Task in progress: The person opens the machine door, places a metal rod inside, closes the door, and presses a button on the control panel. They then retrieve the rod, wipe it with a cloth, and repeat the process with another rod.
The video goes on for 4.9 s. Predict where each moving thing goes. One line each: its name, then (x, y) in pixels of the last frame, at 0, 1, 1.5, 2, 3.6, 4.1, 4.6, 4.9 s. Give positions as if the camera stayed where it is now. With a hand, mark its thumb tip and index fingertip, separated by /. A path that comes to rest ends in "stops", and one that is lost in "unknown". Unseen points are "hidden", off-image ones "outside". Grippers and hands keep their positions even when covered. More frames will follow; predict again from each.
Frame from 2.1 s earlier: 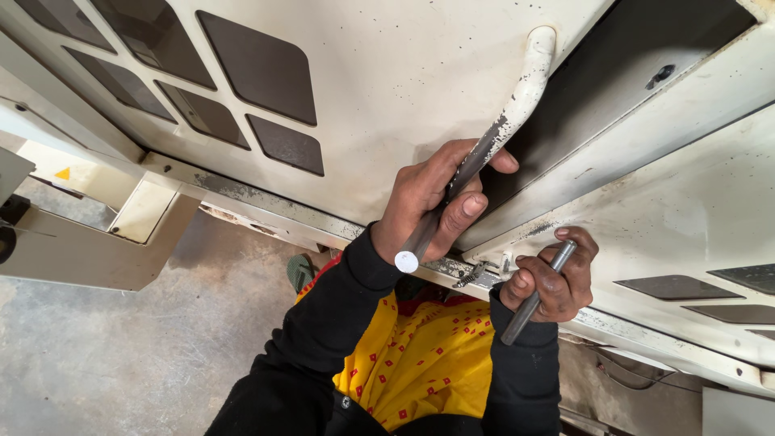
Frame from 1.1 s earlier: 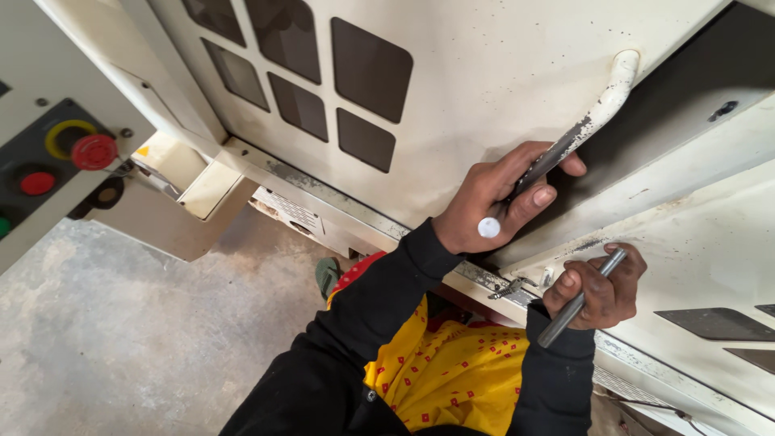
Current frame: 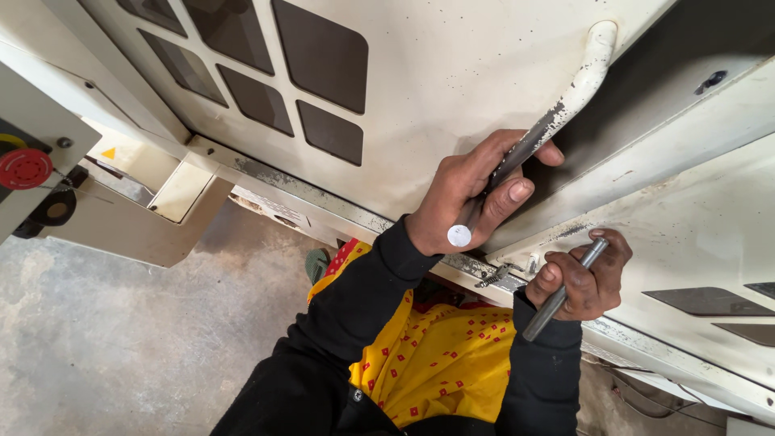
cream sliding machine door with windows and chipped painted handle: (381, 109) (248, 79) (163, 55) (134, 8) stops
cream sliding machine door with windows and chrome handle: (696, 248) outside outside hidden hidden hidden hidden hidden
steel rod: (465, 226) (284, 144) (131, 68) (372, 70) (320, 170) stops
steel rod: (564, 289) (681, 347) outside (468, 239) outside hidden hidden hidden
machined steel rod: hidden hidden outside outside (326, 157) stops
left hand: (531, 183)/(543, 153) (340, 101)/(353, 88) (101, 20)/(131, 28) (375, 72)/(381, 55) (314, 170)/(322, 143) stops
right hand: (554, 262)/(551, 254) (653, 304)/(664, 294) outside (459, 228)/(468, 208) outside unknown

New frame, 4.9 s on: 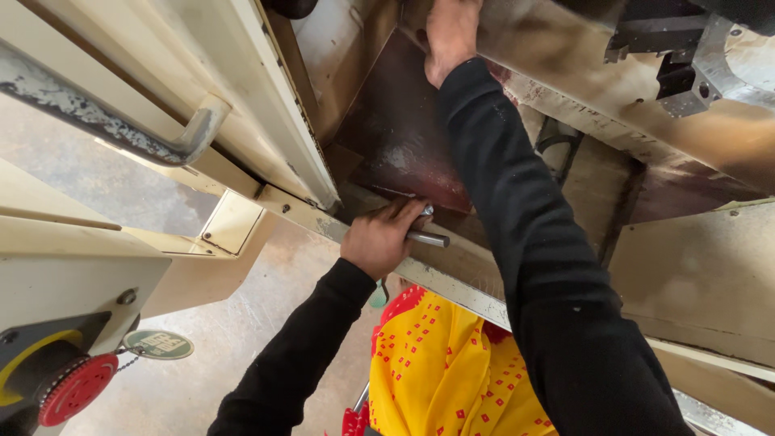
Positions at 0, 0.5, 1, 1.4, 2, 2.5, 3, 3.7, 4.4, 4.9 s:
steel rod: (423, 237) (418, 234) (440, 222) outside outside outside outside outside hidden hidden
machined steel rod: (425, 212) (419, 210) (415, 218) outside outside outside (721, 391) (703, 396) (691, 398) (702, 406)
machined steel rod: outside outside outside outside outside outside outside outside (770, 427) outside
left hand: (405, 235)/(422, 200) (410, 228)/(421, 199) (436, 220)/(440, 207) outside outside outside (738, 404)/(739, 395) (708, 410)/(721, 392) (697, 414)/(713, 391) (714, 421)/(734, 407)
right hand: outside outside (484, 223)/(487, 203) outside outside outside outside outside outside unknown

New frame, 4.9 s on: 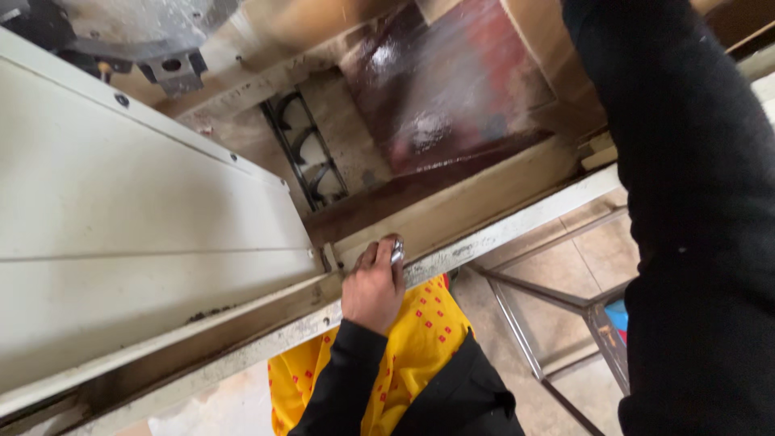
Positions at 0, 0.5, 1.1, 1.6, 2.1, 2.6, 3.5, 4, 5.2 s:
cream sliding machine door with windows and chrome handle: outside outside outside outside outside (704, 108) (499, 213) (330, 208) (396, 177)
machined steel rod: (396, 252) (398, 247) (397, 244) (402, 242) (401, 241) (402, 240) (388, 301) outside outside
machined steel rod: (398, 246) (401, 241) (399, 237) (404, 237) (403, 235) (404, 234) (391, 289) outside outside
left hand: (397, 261)/(395, 240) (400, 261)/(397, 236) (399, 255)/(395, 233) (399, 254)/(397, 230) (401, 251)/(397, 230) (403, 247)/(397, 232) (391, 292)/(388, 273) outside outside

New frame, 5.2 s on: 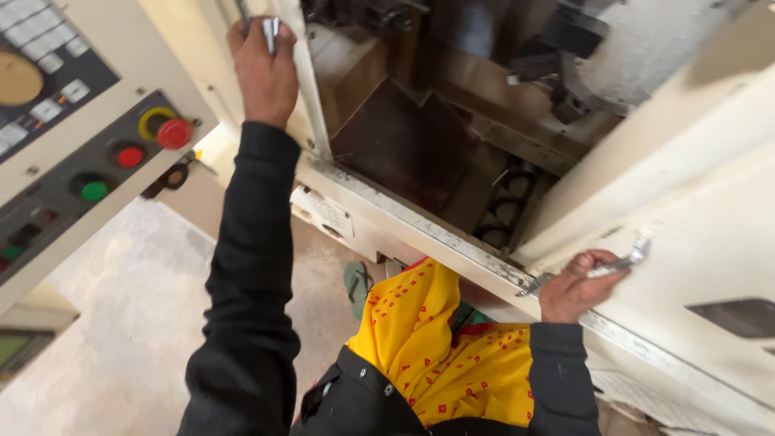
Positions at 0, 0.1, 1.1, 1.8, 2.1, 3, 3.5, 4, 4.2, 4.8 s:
cream sliding machine door with windows and chipped painted handle: (285, 73) (287, 68) (455, 130) (477, 197) stops
cream sliding machine door with windows and chrome handle: (696, 260) (704, 262) (707, 320) (704, 279) stops
machined steel rod: (268, 34) (276, 36) (558, 260) (545, 396) outside outside outside outside outside outside
machined steel rod: (275, 31) (284, 34) (569, 262) (535, 376) (576, 330) (581, 315) stops
left hand: (285, 24)/(281, 24) (294, 37)/(292, 38) (567, 265)/(576, 257) (542, 365)/(548, 377) (582, 338)/(580, 343) (587, 321)/(595, 323) stops
right hand: (597, 256)/(603, 249) (588, 257)/(599, 249) (521, 264)/(571, 248) (537, 434)/(554, 425) outside outside outside outside outside outside

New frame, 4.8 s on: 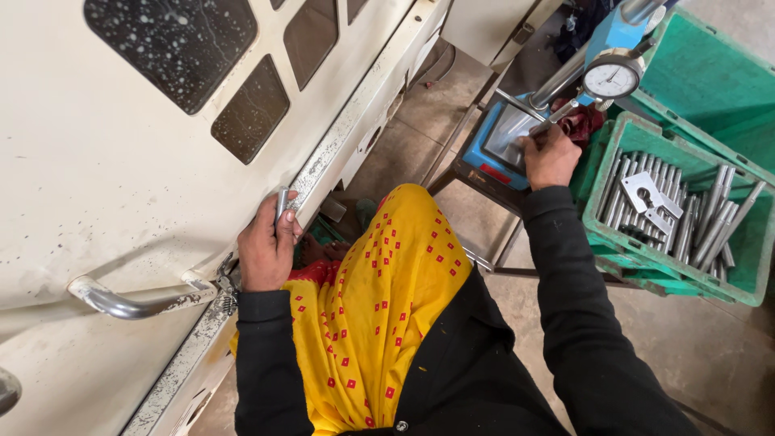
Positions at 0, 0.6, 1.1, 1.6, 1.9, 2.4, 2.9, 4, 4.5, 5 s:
machined steel rod: (553, 117) (428, 208) (416, 256) (264, 223) (266, 227) (268, 229) (270, 230) (268, 229) (349, 257) (605, 282)
machined steel rod: (281, 208) (342, 248) (395, 269) (570, 175) (552, 137) (547, 142) (554, 132) (547, 122) (489, 220) (568, 270)
left hand: (288, 209)/(293, 193) (322, 224)/(340, 218) (411, 244)/(420, 227) (282, 207)/(287, 198) (283, 211)/(288, 203) (286, 213)/(289, 204) (287, 213)/(290, 204) (289, 213)/(292, 203) (322, 206)/(347, 202) (549, 193)/(554, 193)
right hand: (521, 137)/(536, 135) (427, 231)/(430, 234) (424, 274)/(418, 270) (542, 185)/(545, 177) (529, 154)/(535, 146) (522, 157)/(536, 149) (526, 148)/(544, 138) (526, 129)/(535, 124) (479, 222)/(472, 224) (569, 269)/(560, 273)

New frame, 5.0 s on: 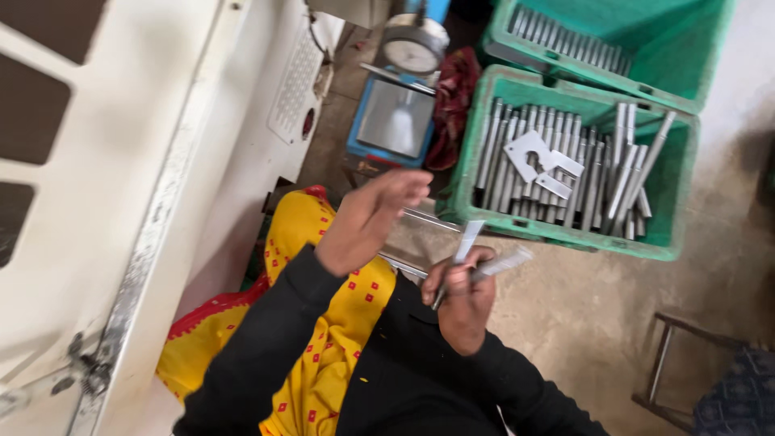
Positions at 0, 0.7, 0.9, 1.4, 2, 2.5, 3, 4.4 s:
machined steel rod: (496, 266) (540, 247) (486, 230) (411, 248) (376, 276) (339, 296) (351, 280) (337, 289)
machined steel rod: (458, 260) (519, 230) (449, 223) (374, 254) (357, 293) (316, 304) (322, 302) (311, 313)
flat metal gauge plate with keyhole slot: (529, 155) (498, 181) (414, 215) (366, 258) (334, 295) (321, 292) (319, 307) (313, 316)
left hand: (401, 191)/(423, 180) (483, 167)/(488, 164) (406, 196)/(421, 203) (355, 235)/(372, 243) (329, 271)/(348, 275) (303, 273)/(325, 278) (301, 283)/(325, 292) (288, 293)/(316, 301)
right hand: (454, 261)/(452, 263) (514, 249)/(516, 226) (460, 243)/(462, 222) (393, 267)/(389, 249) (359, 310)/(364, 291) (340, 316)/(330, 292) (342, 307)/(338, 295) (329, 313)/(333, 307)

